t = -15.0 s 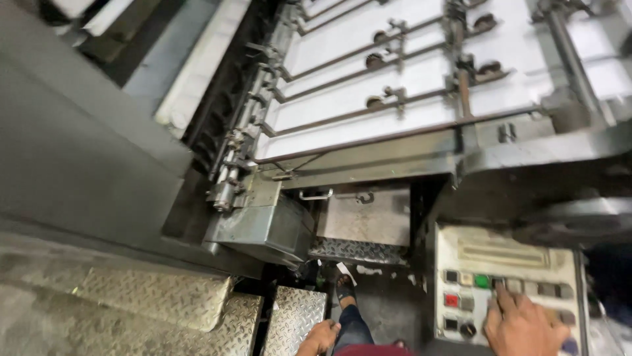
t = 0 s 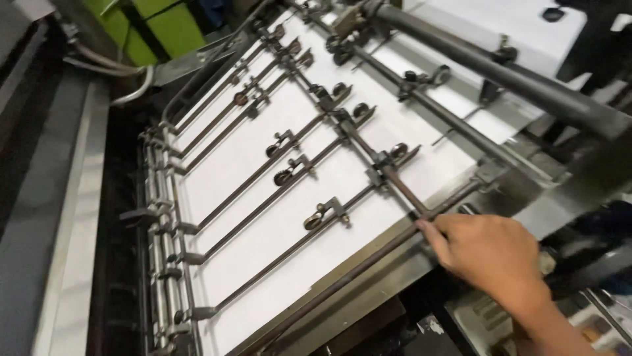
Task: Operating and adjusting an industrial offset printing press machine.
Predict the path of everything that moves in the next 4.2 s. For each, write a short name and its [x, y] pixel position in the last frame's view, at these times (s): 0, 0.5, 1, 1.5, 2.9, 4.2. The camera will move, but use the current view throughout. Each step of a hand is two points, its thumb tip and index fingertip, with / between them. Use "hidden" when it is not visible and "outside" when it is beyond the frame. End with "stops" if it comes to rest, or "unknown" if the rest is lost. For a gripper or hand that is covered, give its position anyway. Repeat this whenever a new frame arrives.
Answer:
right hand: [422, 223]/[444, 231] [421, 240]/[444, 250] [420, 242]/[441, 252] [420, 228]/[434, 228] [421, 222]/[435, 223] unknown

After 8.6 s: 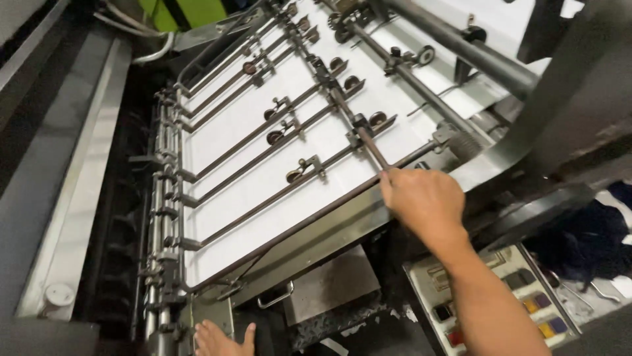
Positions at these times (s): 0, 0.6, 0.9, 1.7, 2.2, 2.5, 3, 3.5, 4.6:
right hand: [380, 178]/[394, 190] [395, 180]/[408, 186] [416, 177]/[425, 189] unknown

